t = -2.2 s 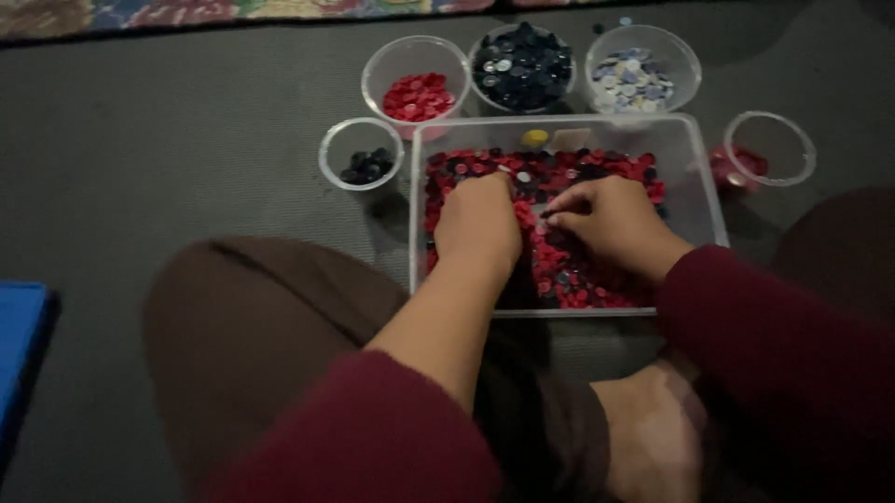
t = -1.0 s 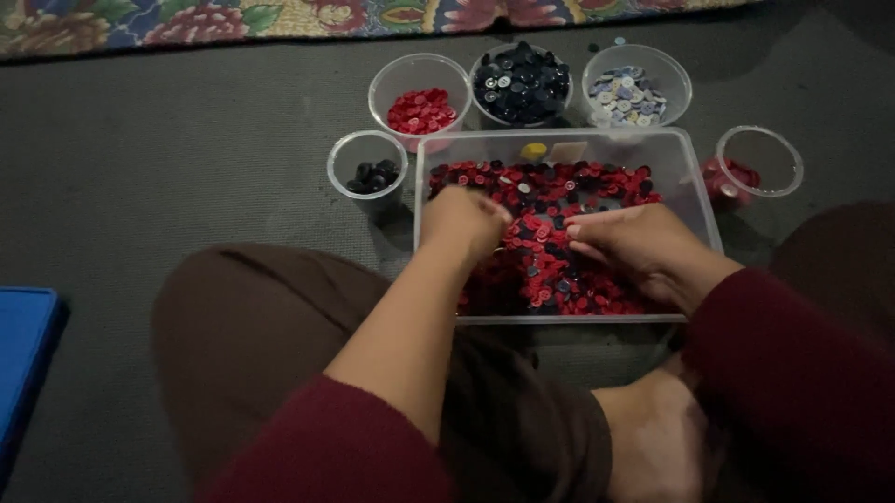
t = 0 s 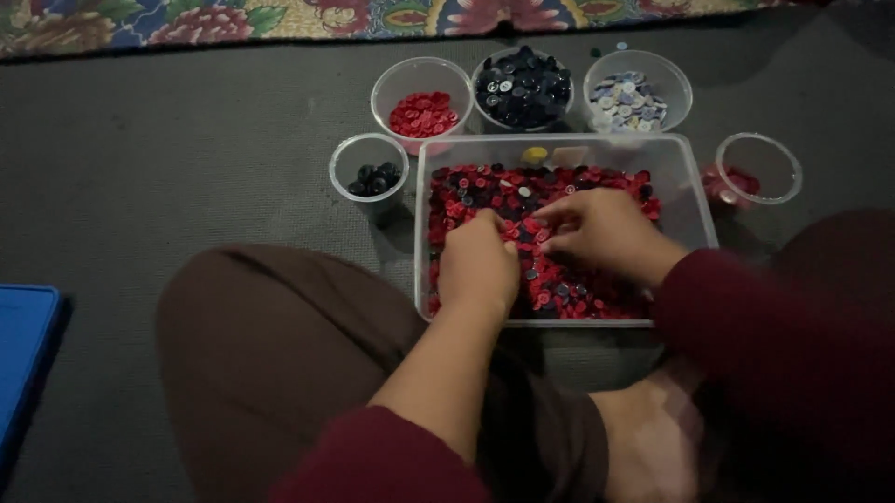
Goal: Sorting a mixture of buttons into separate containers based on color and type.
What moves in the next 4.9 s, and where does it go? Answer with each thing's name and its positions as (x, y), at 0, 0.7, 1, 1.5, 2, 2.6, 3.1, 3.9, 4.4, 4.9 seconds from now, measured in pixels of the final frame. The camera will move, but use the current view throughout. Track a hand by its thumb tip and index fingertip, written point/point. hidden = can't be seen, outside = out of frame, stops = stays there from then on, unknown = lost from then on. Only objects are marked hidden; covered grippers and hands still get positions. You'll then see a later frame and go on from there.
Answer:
small red button: hidden (546, 219) (473, 80) hidden hidden hidden hidden hidden hidden hidden
left hand: (506, 246)/(502, 234) (499, 253)/(495, 240) (503, 260)/(501, 238) (502, 273)/(498, 246) (521, 256)/(512, 236) (482, 254)/(483, 252) (488, 261)/(494, 256) (483, 266)/(492, 254) (489, 266)/(495, 255) (526, 275)/(521, 280)
right hand: (549, 257)/(541, 224) (556, 224)/(552, 213) (486, 81)/(479, 67) (563, 255)/(549, 231) (554, 256)/(549, 238) (587, 230)/(581, 220) (523, 260)/(523, 215) (537, 243)/(539, 236) (495, 102)/(483, 107) (533, 264)/(512, 250)

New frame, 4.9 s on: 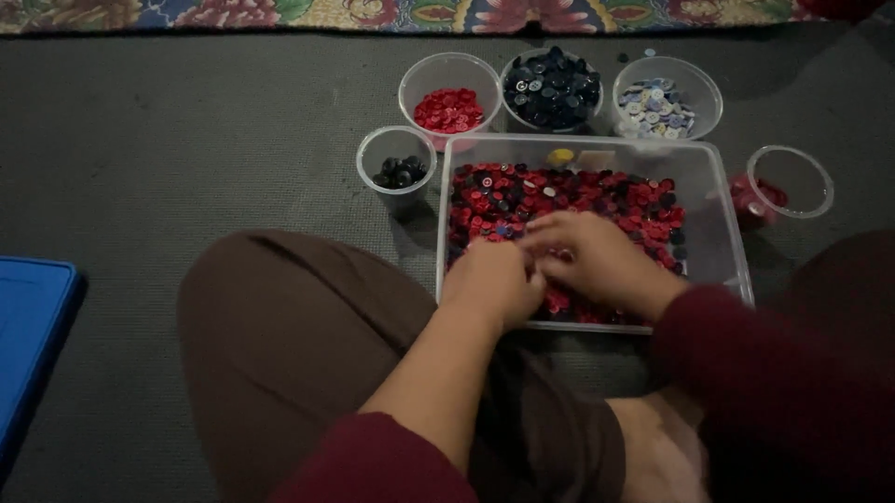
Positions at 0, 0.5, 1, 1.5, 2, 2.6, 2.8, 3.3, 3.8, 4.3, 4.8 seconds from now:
small red button: hidden hidden hidden hidden hidden hidden (561, 238) (549, 224) hidden hidden hidden
small red button: hidden hidden hidden hidden hidden hidden hidden (579, 260) (595, 236) (581, 228) hidden
left hand: (534, 275)/(527, 280) (510, 266)/(497, 254) (538, 219)/(540, 202) (552, 262)/(567, 246) (533, 266)/(513, 255) (545, 261)/(552, 255) (554, 246)/(555, 239) (543, 231)/(541, 223) (477, 128)/(459, 138) (512, 162)/(500, 161) (500, 251)/(498, 208)
right hand: (540, 264)/(520, 249) (624, 272)/(656, 250) (567, 216)/(585, 197) (577, 254)/(565, 224) (610, 242)/(605, 219) (617, 260)/(616, 236) (605, 262)/(600, 242) (582, 273)/(582, 258) (605, 245)/(599, 239) (574, 235)/(584, 237) (541, 176)/(535, 152)

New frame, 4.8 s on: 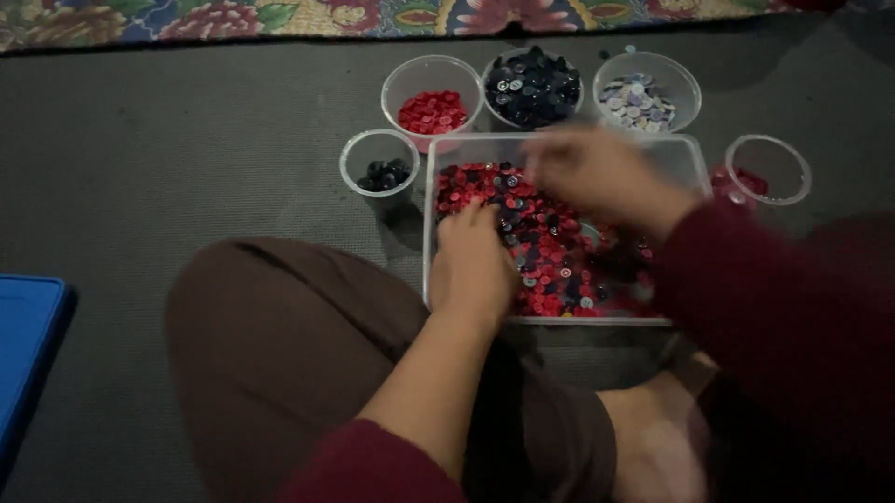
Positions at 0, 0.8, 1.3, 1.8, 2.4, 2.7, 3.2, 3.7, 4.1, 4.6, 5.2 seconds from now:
small red button: hidden hidden hidden hidden hidden hidden hidden hidden (541, 236) (556, 219) hidden
left hand: (495, 254)/(492, 212) (523, 258)/(506, 248) (565, 264)/(558, 252) (485, 209)/(490, 209) (537, 220)/(522, 215) (514, 239)/(515, 231) (508, 240)/(508, 231) (508, 251)/(511, 243) (509, 257)/(515, 245) (492, 250)/(493, 244) (504, 255)/(496, 255)
right hand: (535, 179)/(528, 156) (588, 238)/(585, 214) (613, 237)/(578, 241) (635, 242)/(605, 231) (607, 238)/(596, 223) (604, 244)/(596, 229) (570, 235)/(562, 219) (548, 262)/(547, 224) (548, 249)/(545, 233) (566, 227)/(560, 214) (501, 112)/(501, 118)

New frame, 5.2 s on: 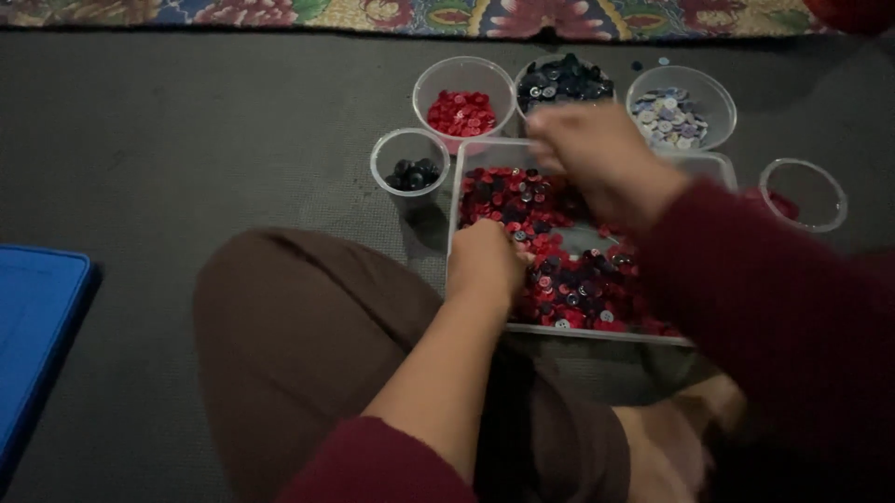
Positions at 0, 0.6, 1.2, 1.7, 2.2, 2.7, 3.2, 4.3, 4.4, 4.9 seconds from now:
pile of mixed red and black buttons: (566, 251) (566, 251) (566, 251) (566, 251) (566, 251) (570, 262) (589, 233) (573, 245) stops
small red button: hidden (573, 252) (494, 115) hidden hidden hidden hidden hidden hidden hidden
dark red button: hidden hidden hidden hidden hidden hidden hidden hidden (576, 213) (601, 202)
left hand: (521, 258)/(513, 257) (569, 255)/(573, 244) (501, 125)/(489, 123) (504, 268)/(504, 256) (518, 265)/(517, 222) (557, 324)/(506, 261) (587, 226)/(560, 188) (545, 249)/(536, 226) (537, 259)/(530, 234) (534, 256)/(533, 243)
right hand: (530, 114)/(528, 121) (597, 240)/(589, 228) (579, 273)/(576, 248) (592, 282)/(597, 269) (554, 263)/(543, 221) (627, 310)/(660, 285) (637, 205)/(634, 187) (579, 226)/(582, 194) (579, 227)/(579, 206) (606, 215)/(609, 204)

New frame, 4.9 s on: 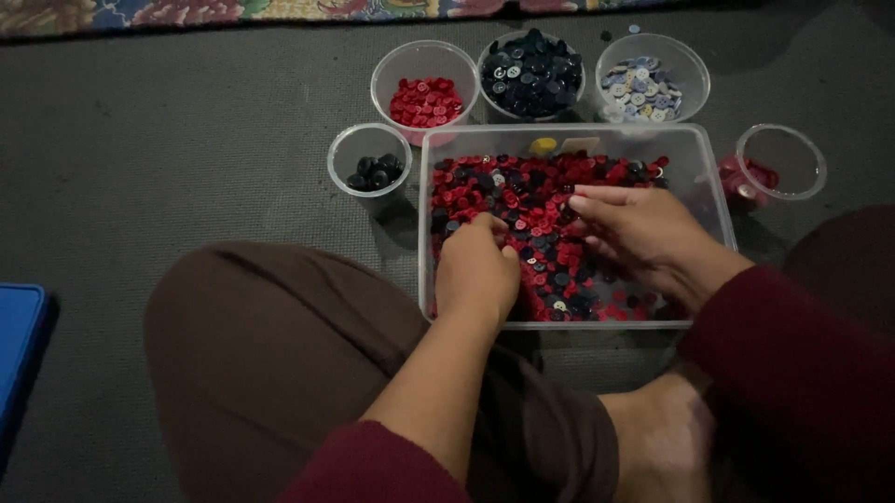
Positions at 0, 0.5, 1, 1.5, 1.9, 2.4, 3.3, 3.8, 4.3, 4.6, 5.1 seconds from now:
small red button: hidden hidden (595, 231) (554, 216) hidden hidden hidden hidden hidden hidden hidden
left hand: (504, 251)/(503, 237) (502, 252)/(496, 237) (504, 244)/(503, 241) (516, 252)/(511, 244) (495, 258)/(490, 266) (439, 85)/(417, 82) (475, 245)/(480, 254) (476, 145)/(470, 147) (491, 260)/(496, 253) (497, 257)/(492, 257) (448, 123)/(427, 103)
right hand: (573, 203)/(577, 190) (592, 234)/(596, 216) (594, 243)/(600, 224) (555, 223)/(559, 213) (472, 103)/(476, 75) (568, 234)/(570, 217) (556, 285)/(552, 261) (559, 284)/(558, 275) (537, 298)/(537, 284) (538, 296)/(537, 283) (559, 262)/(550, 266)

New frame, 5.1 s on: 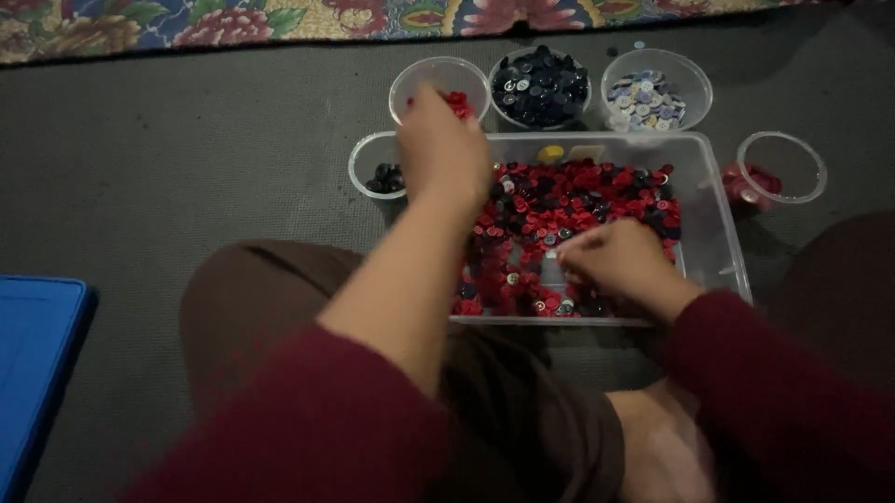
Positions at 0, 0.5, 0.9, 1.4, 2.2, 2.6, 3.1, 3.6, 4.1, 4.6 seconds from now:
small red button: hidden hidden (535, 290) (554, 272) hidden hidden hidden hidden hidden hidden
small white button: (512, 278) (512, 278) (512, 278) (512, 278) (512, 278) (512, 278) (536, 276) (584, 261) hidden hidden
left hand: (465, 125)/(445, 107) (486, 262)/(491, 264) (491, 265)/(497, 272) (504, 164)/(493, 164) (514, 245)/(499, 237) (512, 289)/(506, 279) (516, 282)/(501, 276) (506, 185)/(508, 188) (516, 217)/(513, 214) (523, 212)/(523, 210)
right hand: (570, 260)/(561, 265) (554, 167)/(542, 155) (543, 312)/(540, 288) (551, 290)/(551, 276) (509, 103)/(515, 109) (556, 306)/(553, 284) (541, 299)/(532, 279) (574, 288)/(575, 272) (650, 137)/(646, 134) (550, 224)/(533, 197)

